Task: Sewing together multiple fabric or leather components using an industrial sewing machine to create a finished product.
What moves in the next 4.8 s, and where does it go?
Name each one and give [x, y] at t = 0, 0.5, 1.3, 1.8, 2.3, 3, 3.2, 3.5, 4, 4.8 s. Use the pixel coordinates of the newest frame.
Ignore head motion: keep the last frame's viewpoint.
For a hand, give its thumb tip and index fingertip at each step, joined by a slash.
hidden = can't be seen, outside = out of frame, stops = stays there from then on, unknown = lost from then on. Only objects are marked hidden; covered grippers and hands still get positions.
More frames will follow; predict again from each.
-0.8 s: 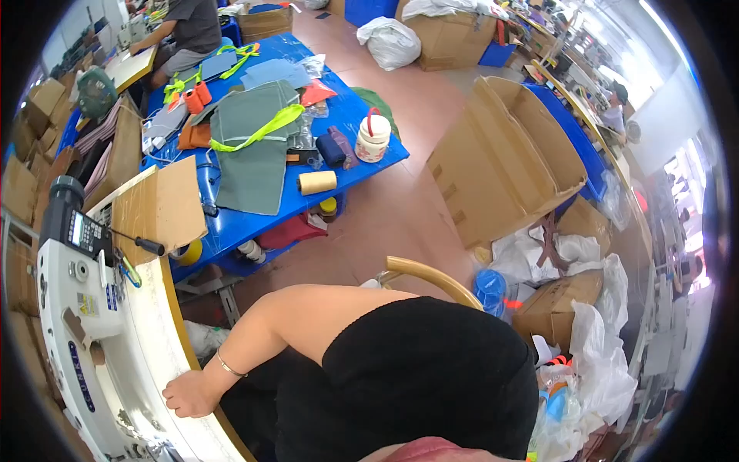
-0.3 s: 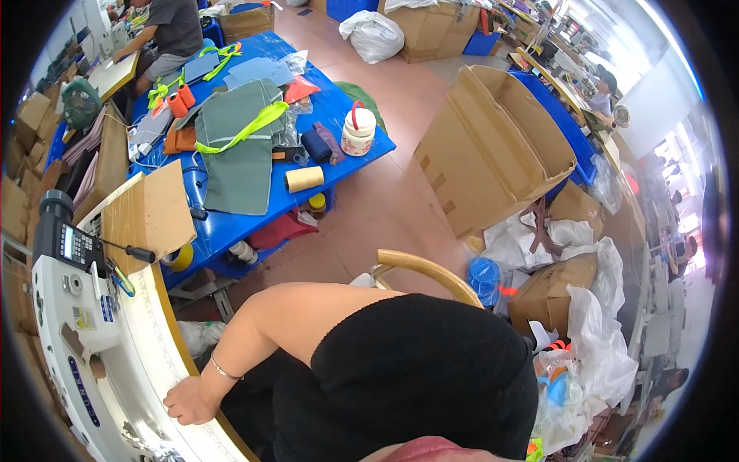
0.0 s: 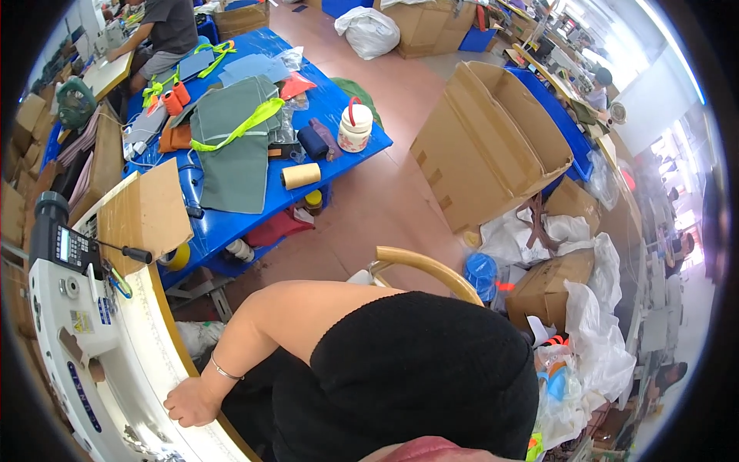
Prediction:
right hand: [195, 421]/[193, 414] [195, 419]/[194, 413] [246, 457]/[216, 452] outside [182, 457]/[184, 457] [163, 420]/[161, 422] [199, 436]/[182, 435] [207, 431]/[182, 434] [206, 428]/[181, 433] [189, 422]/[172, 436]

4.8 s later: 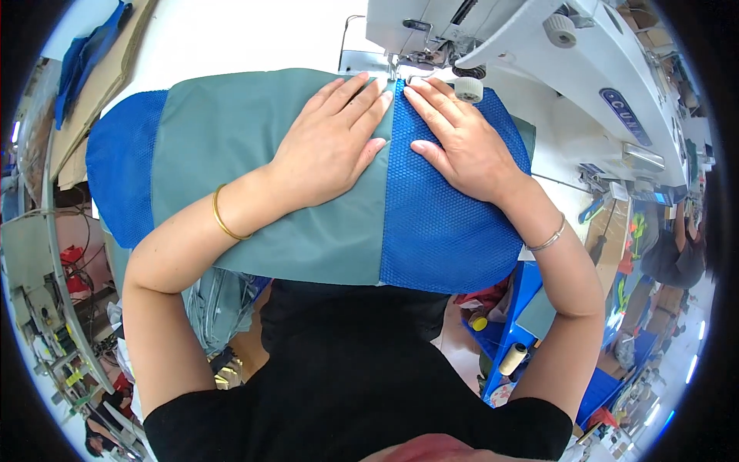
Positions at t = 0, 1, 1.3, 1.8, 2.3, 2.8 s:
left hand: [377, 142]/[388, 96] [380, 137]/[386, 95] [378, 133]/[384, 88] [378, 131]/[386, 88] [338, 248]/[392, 208] [356, 252]/[382, 214]
right hand: [417, 144]/[409, 91] [418, 142]/[416, 88] [417, 139]/[416, 89] [418, 136]/[416, 87] [408, 267]/[398, 240] [400, 262]/[396, 235]

